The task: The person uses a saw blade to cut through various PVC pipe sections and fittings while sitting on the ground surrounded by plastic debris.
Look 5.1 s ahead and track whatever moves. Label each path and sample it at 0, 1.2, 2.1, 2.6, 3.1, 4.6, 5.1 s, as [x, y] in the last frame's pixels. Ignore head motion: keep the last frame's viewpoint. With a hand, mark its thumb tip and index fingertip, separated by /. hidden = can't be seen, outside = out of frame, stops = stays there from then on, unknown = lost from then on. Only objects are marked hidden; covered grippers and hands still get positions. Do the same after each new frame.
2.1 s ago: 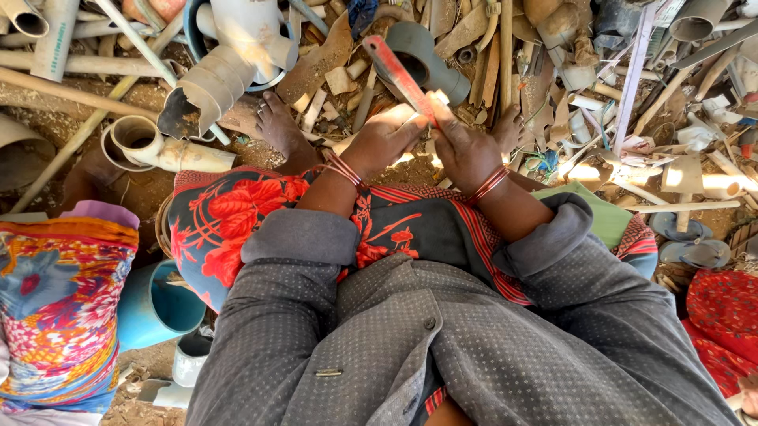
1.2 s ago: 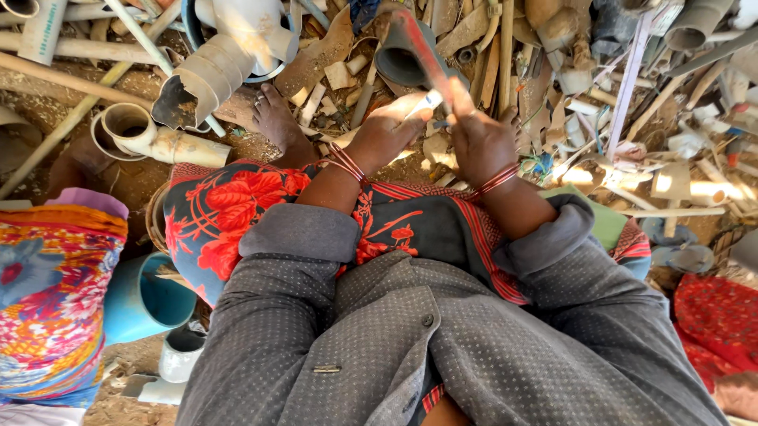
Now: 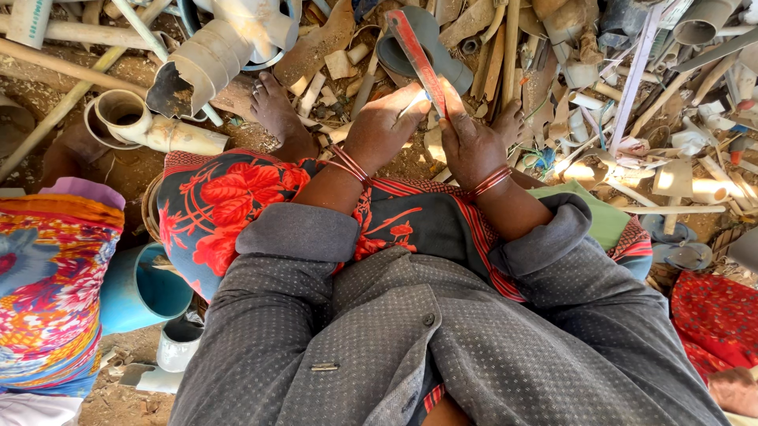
red saw blade: [419, 63] [417, 63] [427, 60] [409, 66] [439, 58] [409, 70] [442, 61]
left hand: [426, 107]/[427, 84] [426, 109]/[427, 87] [432, 113]/[426, 86] [429, 111]/[427, 100] [422, 103]/[432, 88] [429, 116]/[425, 108] [432, 112]/[429, 88]
right hand: [443, 122]/[451, 88] [442, 125]/[449, 92] [453, 118]/[456, 78] [437, 127]/[443, 90] [455, 115]/[464, 74] [437, 131]/[443, 94] [463, 109]/[467, 70]

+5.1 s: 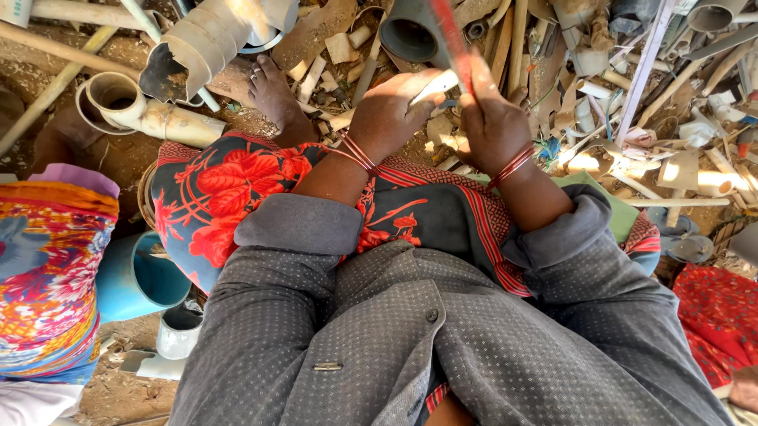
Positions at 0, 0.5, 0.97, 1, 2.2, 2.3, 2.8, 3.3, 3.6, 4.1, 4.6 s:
red saw blade: [454, 41] [428, 48] [413, 49] [414, 49] [416, 56] [425, 47] [486, 53] [641, 32] [705, 34] [667, 36] [528, 44]
thin white PVC pipe: [423, 95] [423, 96] [424, 95] [424, 96] [415, 98] [411, 98] [370, 109] [474, 53] [525, 72] [516, 84] [461, 60]
left hand: [441, 96]/[438, 70] [437, 100]/[432, 82] [437, 100]/[431, 91] [437, 101]/[432, 93] [433, 104]/[426, 86] [435, 103]/[434, 84] [436, 104]/[450, 88] [381, 36]/outside [417, 81]/[414, 97] [435, 102]/[446, 126] [421, 82]/[434, 84]
right hand: [472, 94]/[479, 52] [449, 111]/[459, 69] [444, 117]/[450, 75] [444, 117]/[451, 74] [445, 117]/[447, 87] [450, 111]/[451, 113] [467, 99]/[468, 92] [595, 63]/[597, 65] [668, 43]/[652, 49] [646, 34]/[632, 40] [522, 73]/[527, 64]

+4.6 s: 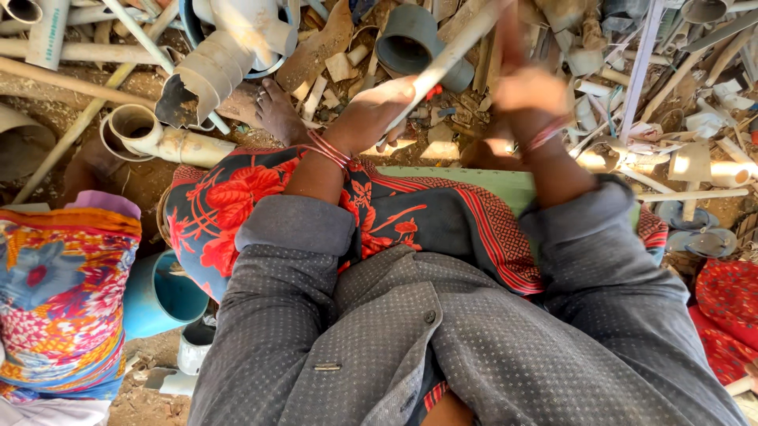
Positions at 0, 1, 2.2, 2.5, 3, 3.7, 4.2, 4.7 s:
red saw blade: [513, 41] [402, 73] [391, 75] [494, 39] [405, 52] [527, 7] [382, 79] [425, 39]
thin white PVC pipe: [444, 65] [464, 45] [473, 47] [470, 41] [468, 39] [467, 42] [465, 42] [466, 32]
left hand: [406, 90]/[423, 90] [424, 106]/[416, 80] [421, 117]/[418, 87] [422, 119]/[424, 83] [414, 111]/[416, 87] [419, 118]/[422, 83] [421, 114]/[416, 80] [415, 106]/[410, 83]
right hand: [510, 70]/[514, 61] [441, 129]/[439, 116] [452, 129]/[450, 121] [478, 93]/[477, 91] [448, 128]/[447, 123] [482, 100]/[487, 88] [422, 134]/[427, 126] [447, 93]/[458, 90]

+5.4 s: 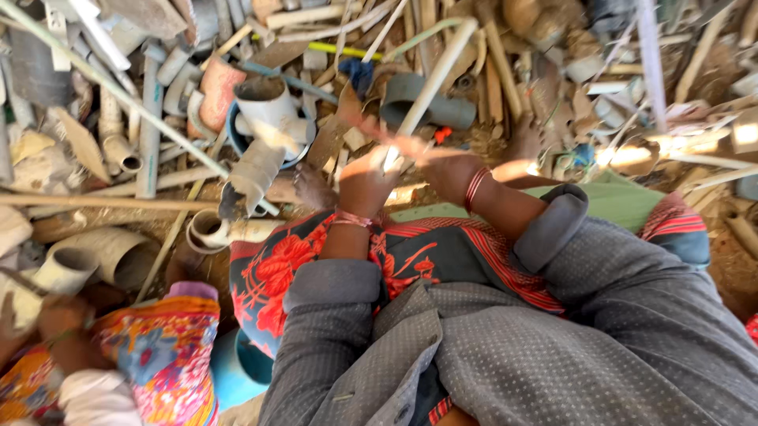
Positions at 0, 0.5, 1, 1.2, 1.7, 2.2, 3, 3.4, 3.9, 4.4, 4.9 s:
red saw blade: [388, 136] [400, 103] [470, 24] [368, 154] [418, 93] [482, 34] [490, 38] [527, 43] [438, 101] [375, 142] [379, 133]
thin white PVC pipe: [426, 92] [426, 92] [429, 96] [435, 95] [425, 91] [431, 99] [431, 106] [452, 110] [433, 105] [406, 100] [402, 84]
left hand: [401, 160]/[394, 145] [402, 164]/[392, 147] [404, 169]/[397, 145] [405, 166]/[397, 151] [402, 168]/[392, 146] [399, 164]/[392, 143] [398, 167]/[394, 146] [416, 173]/[414, 146] [402, 155]/[415, 144] [371, 141]/[397, 154] [377, 153]/[381, 166]
right hand: [424, 161]/[417, 152] [436, 144]/[430, 136] [470, 112]/[466, 102] [423, 174]/[419, 168] [453, 133]/[451, 129] [499, 147]/[498, 91] [494, 92]/[491, 73] [511, 46]/[505, 42] [526, 40]/[515, 47] [425, 160]/[420, 157] [431, 169]/[430, 162]

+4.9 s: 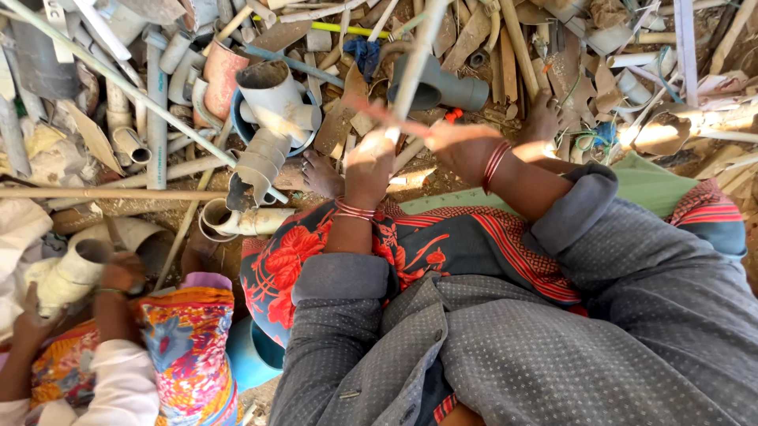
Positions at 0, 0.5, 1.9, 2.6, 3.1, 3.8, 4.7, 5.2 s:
red saw blade: [391, 118] [380, 126] [432, 56] [470, 41] [410, 86] [441, 65] [389, 115] [382, 125]
thin white PVC pipe: [415, 65] [431, 73] [406, 84] [411, 86] [400, 86] [411, 95] [419, 80] [425, 70]
left hand: [388, 142]/[392, 154] [396, 149]/[391, 155] [367, 133]/[398, 157] [379, 142]/[400, 152] [358, 133]/[396, 152] [362, 135]/[399, 154] [394, 142]/[398, 160] [405, 139]/[390, 133]
right hand: [446, 155]/[445, 148] [449, 154]/[443, 134] [462, 130]/[459, 111] [469, 112]/[467, 103] [446, 144]/[427, 131] [446, 126]/[437, 118] [436, 137]/[435, 127] [428, 143]/[430, 138]

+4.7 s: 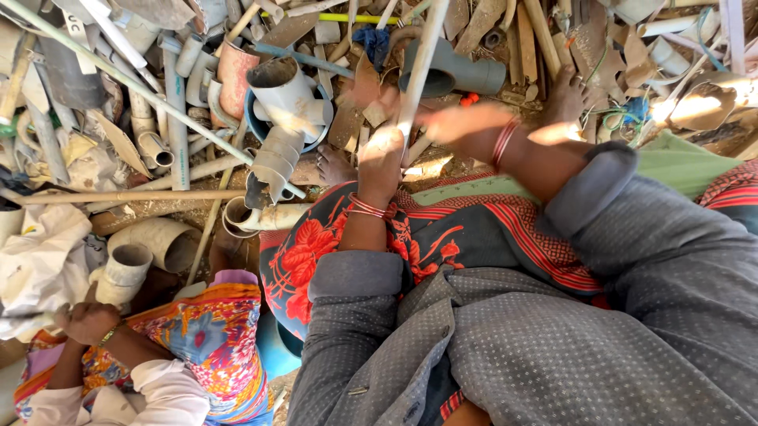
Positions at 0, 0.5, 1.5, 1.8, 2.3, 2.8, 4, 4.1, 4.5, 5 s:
red saw blade: [393, 104] [387, 115] [478, 18] [395, 88] outside [447, 65] [436, 22] [434, 18] [444, 64] hidden
thin white PVC pipe: [422, 65] [425, 54] [418, 48] [416, 60] [388, 59] [386, 51] [394, 175] [395, 172] [426, 174] [415, 171]
left hand: [399, 132]/[405, 150] [410, 128]/[394, 123] [402, 129]/[388, 117] [402, 126]/[384, 116] [389, 132]/[390, 122] [396, 120]/[396, 133] [391, 253]/[408, 240] [387, 234]/[410, 228] [407, 226]/[412, 201] [407, 223]/[414, 197]
right hand: [443, 123]/[442, 113] [435, 130]/[438, 125] [481, 63]/[480, 51] [450, 117]/[446, 112] [512, 54]/[512, 39] [456, 93]/[451, 76] [482, 134]/[481, 122] [492, 92]/[503, 86] [478, 117]/[480, 114] [454, 136]/[463, 126]

